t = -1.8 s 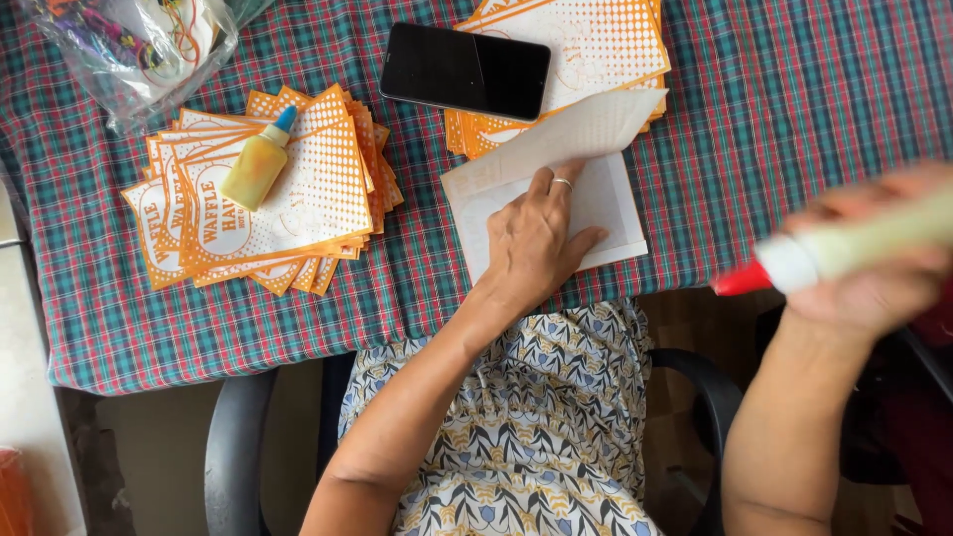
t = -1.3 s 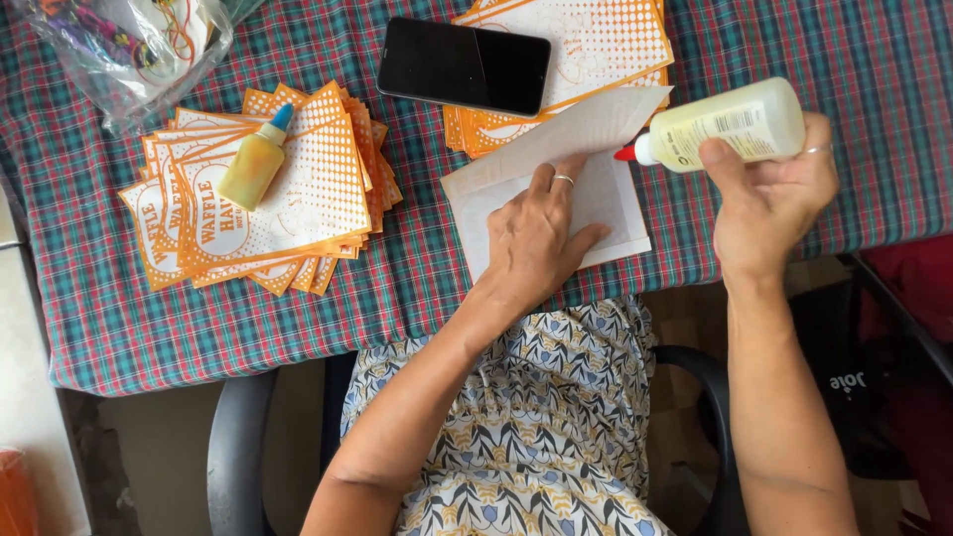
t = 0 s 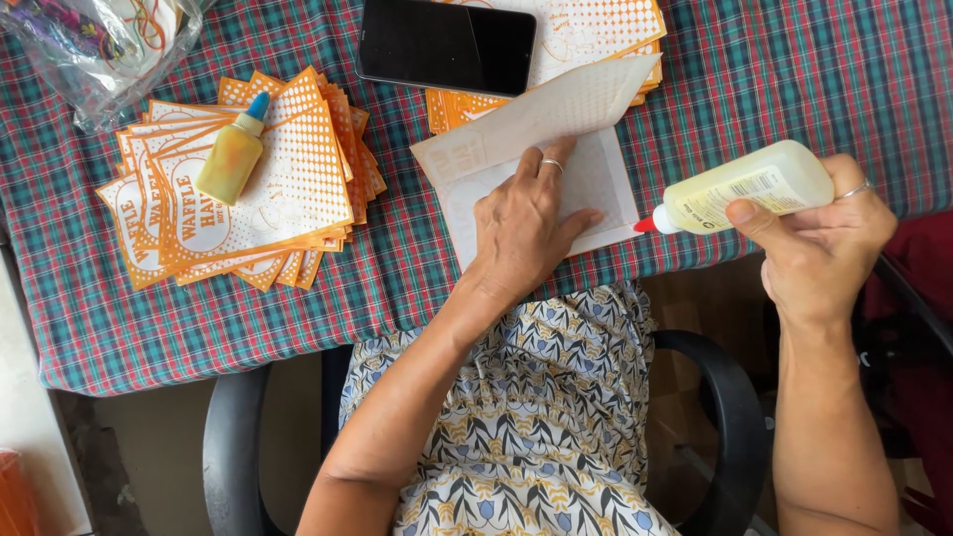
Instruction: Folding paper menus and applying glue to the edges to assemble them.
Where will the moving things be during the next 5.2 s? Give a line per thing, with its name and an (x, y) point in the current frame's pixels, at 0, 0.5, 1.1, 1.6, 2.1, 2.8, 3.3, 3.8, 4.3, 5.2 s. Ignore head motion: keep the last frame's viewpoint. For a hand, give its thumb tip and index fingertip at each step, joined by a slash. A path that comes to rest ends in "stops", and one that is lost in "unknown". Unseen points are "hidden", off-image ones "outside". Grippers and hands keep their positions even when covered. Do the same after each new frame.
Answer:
large glue bottle with red tip: (740, 191) (598, 238) (757, 159) (745, 152) stops
small yellow glue bottle with blue tip: (232, 155) (232, 155) (232, 155) (232, 155) (232, 155) (232, 155) (232, 155) (232, 155) (171, 135) (230, 160)
orange and white paper menu: (529, 164) (528, 176) (538, 202) (538, 202) (535, 203) (537, 201) (538, 203) (510, 218) (458, 199) (257, 181)
orange and white paper menu: (566, 27) (566, 27) (566, 27) (566, 27) (566, 27) (566, 27) (566, 27) (566, 27) (566, 27) (571, 65)
left hand: (596, 214)/(567, 141) (558, 154)/(557, 205) (586, 308)/(586, 290) (492, 282)/(498, 264) (489, 278)/(495, 261) (557, 258)/(544, 237) (570, 244)/(481, 164) (542, 310)/(444, 191) (184, 163)/(92, 111) (336, 155)/(296, 111)
right hand: (731, 200)/(777, 189) (596, 249)/(627, 226) (781, 138)/(813, 117) (684, 174)/(681, 195) (621, 231)/(614, 225) (637, 236)/(602, 134) (629, 239)/(601, 138) (538, 315)/(525, 195) (532, 194)/(473, 172) (591, 124)/(565, 113)

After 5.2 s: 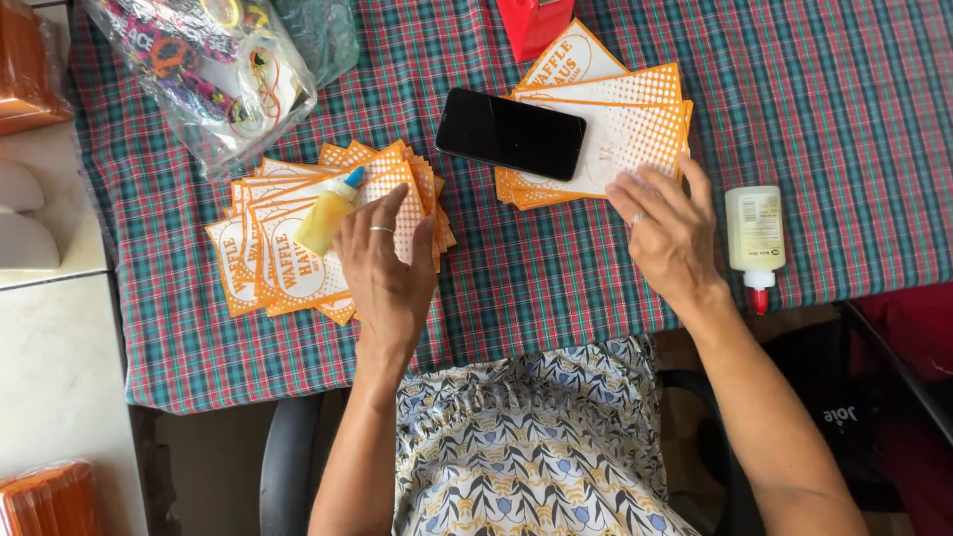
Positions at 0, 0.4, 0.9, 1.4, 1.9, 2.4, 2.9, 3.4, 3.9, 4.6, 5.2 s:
large glue bottle with red tip: (756, 238) (756, 238) (756, 238) (756, 238) (756, 238) (796, 248) (705, 222) (694, 205) (720, 270) (625, 303) (703, 249)
orange and white paper menu: (603, 146) (610, 251) (562, 267) (569, 271) (566, 266) (553, 258) (549, 250) (549, 245) (544, 242) (548, 241) (552, 245)
left hand: (424, 219)/(402, 185) (534, 270)/(552, 262) (563, 302)/(566, 273) (566, 271)/(563, 264) (586, 288)/(605, 277) (592, 270)/(571, 244) (606, 278)/(591, 211) (608, 282)/(591, 213) (607, 282)/(591, 214) (600, 238)/(597, 236) (593, 251)/(581, 275)
right hand: (628, 204)/(607, 193) (633, 321)/(608, 312) (666, 291)/(639, 280) (649, 288)/(615, 287) (725, 244)/(747, 210) (777, 259)/(795, 237) (678, 229)/(723, 195) (678, 209)/(704, 191) (705, 279)/(728, 255) (613, 314)/(632, 291) (704, 259)/(733, 209)

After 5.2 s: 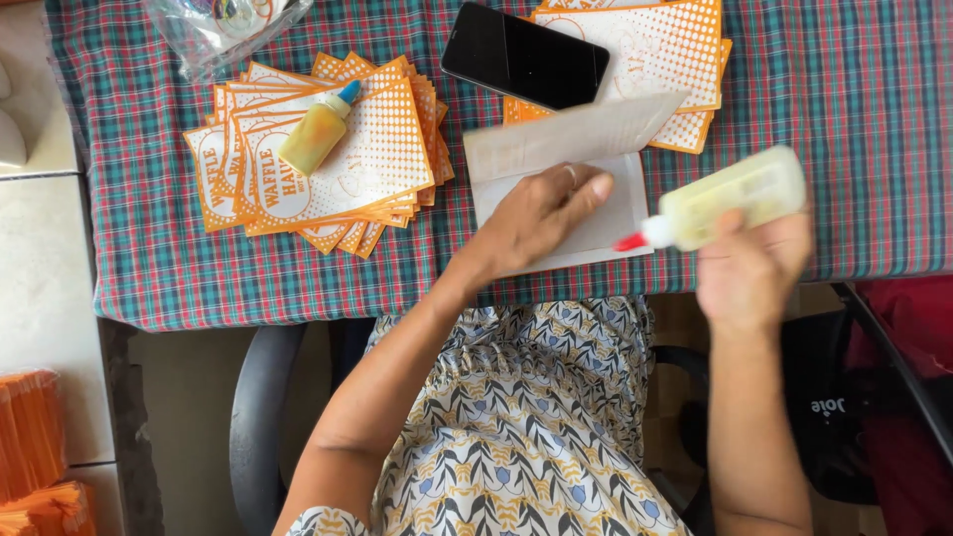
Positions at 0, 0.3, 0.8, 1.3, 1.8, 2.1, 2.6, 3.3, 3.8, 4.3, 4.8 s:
large glue bottle with red tip: (725, 201) (765, 200) (772, 195) stops
orange and white paper menu: (561, 179) (577, 209) (568, 205) (577, 208) (579, 207) (575, 210) (579, 209) (569, 213) (384, 92) (417, 146) (403, 159)
orange and white paper menu: (627, 60) (627, 60) (627, 60) (627, 60) (627, 60) (627, 60) (627, 60) (627, 60) (638, 74) (664, 101) (664, 101)
left hand: (607, 183)/(589, 215) (607, 318)/(610, 320) (531, 269)/(536, 258) (530, 275)/(541, 265) (518, 283)/(534, 265) (500, 290)/(517, 268) (586, 228)/(585, 181) (608, 315)/(594, 201) (308, 156)/(340, 115) (379, 183)/(375, 155) (341, 156)/(312, 112)
right hand: (725, 211)/(764, 161) (773, 183)/(792, 153) (641, 248)/(642, 240) (662, 246)/(650, 238) (653, 245)/(638, 220) (656, 242)/(625, 175) (651, 255)/(622, 167) (680, 165)/(666, 135) (683, 128)/(644, 123) (548, 177)/(560, 137) (381, 250)/(373, 176)

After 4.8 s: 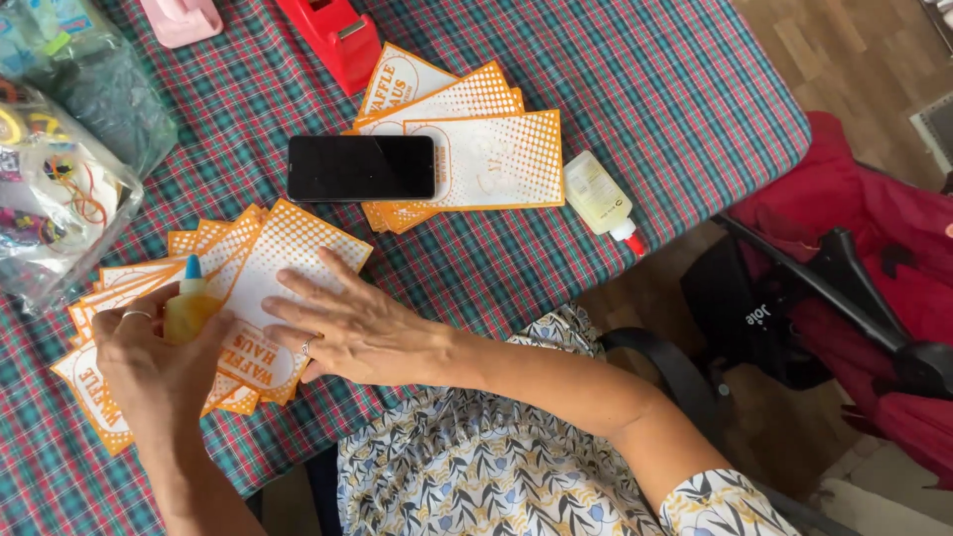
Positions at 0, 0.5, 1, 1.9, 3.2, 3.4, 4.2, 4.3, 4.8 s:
small yellow glue bottle with blue tip: (191, 308) (82, 337) (182, 299) (186, 320) stops
orange and white paper menu: (286, 298) (264, 305) stops
orange and white paper menu: (484, 161) (484, 161) (484, 158) (487, 149) (462, 278) (472, 265) (451, 267) stops
left hand: (227, 318)/(181, 291) (86, 289)/(33, 305) (208, 286)/(157, 264) (311, 268)/(303, 264) (447, 281)/(446, 278) (496, 346)/(472, 304) (430, 280)/(426, 299) (443, 290)/(437, 286) (454, 275)/(480, 235)
right hand: (306, 382)/(264, 325) (271, 389)/(247, 326) (465, 167)/(451, 121) (500, 186)/(488, 175) (527, 266)/(502, 277) (515, 268)/(489, 273) (465, 353)/(446, 335) (474, 341)/(456, 336) (598, 216)/(613, 188)

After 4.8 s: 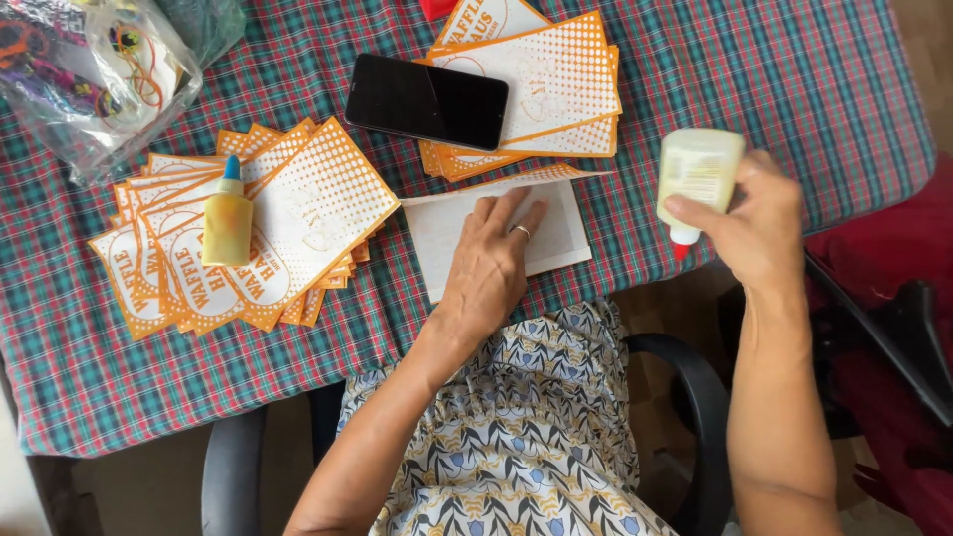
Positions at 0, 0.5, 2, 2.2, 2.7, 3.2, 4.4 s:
large glue bottle with red tip: (697, 182) (661, 188) (667, 174) (631, 157) (640, 174) (657, 218) (505, 282)
orange and white paper menu: (497, 223) (490, 220) (488, 209) (487, 209) (489, 211) (484, 209) (475, 195)
left hand: (502, 235)/(539, 198) (541, 239)/(530, 190) (554, 253)/(526, 182) (552, 251)/(525, 181) (551, 251)/(524, 182) (551, 250)/(523, 179) (500, 184)/(536, 210)
right hand: (671, 206)/(696, 177) (636, 199)/(680, 169) (637, 181)/(691, 152) (609, 161)/(648, 139) (620, 178)/(658, 149) (631, 226)/(664, 199) (499, 298)/(518, 274)

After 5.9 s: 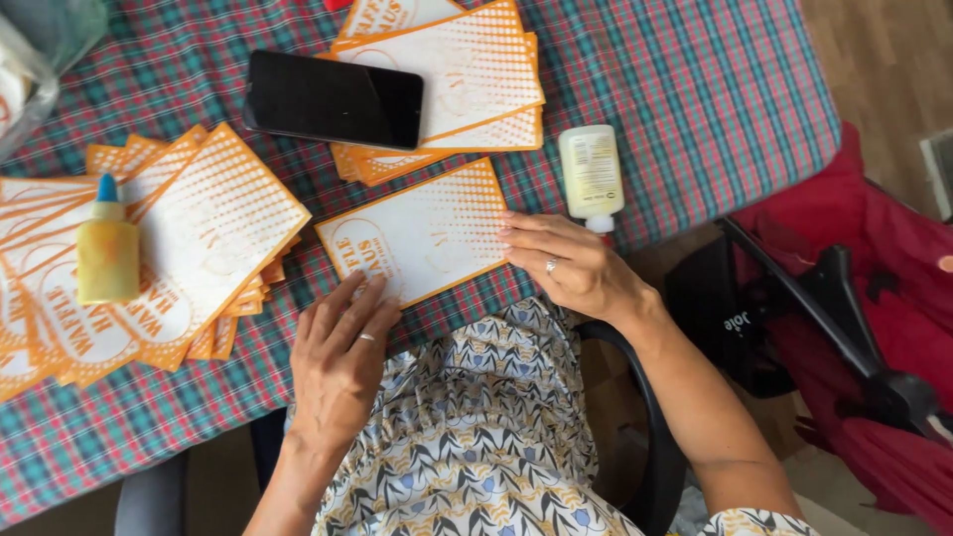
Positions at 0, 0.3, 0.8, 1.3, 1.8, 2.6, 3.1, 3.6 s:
small yellow glue bottle with blue tip: (107, 252) (107, 252) (107, 252) (107, 252) (107, 252) (107, 252) (109, 248) outside
orange and white paper menu: (417, 237) (415, 237) (414, 239) (419, 241) (427, 238) (419, 237) (411, 325) (157, 267)
left hand: (394, 314)/(395, 306) (388, 313)/(385, 307) (383, 313)/(384, 310) (371, 328)/(361, 302) (460, 238)/(457, 222) (360, 256)/(352, 283) (147, 261)/outside outside
right hand: (512, 250)/(504, 253) (511, 249)/(503, 250) (501, 254)/(494, 255) (501, 255)/(465, 188) (510, 266)/(472, 178) (518, 263)/(480, 162) (458, 335)/(426, 340) (196, 383)/(173, 309)

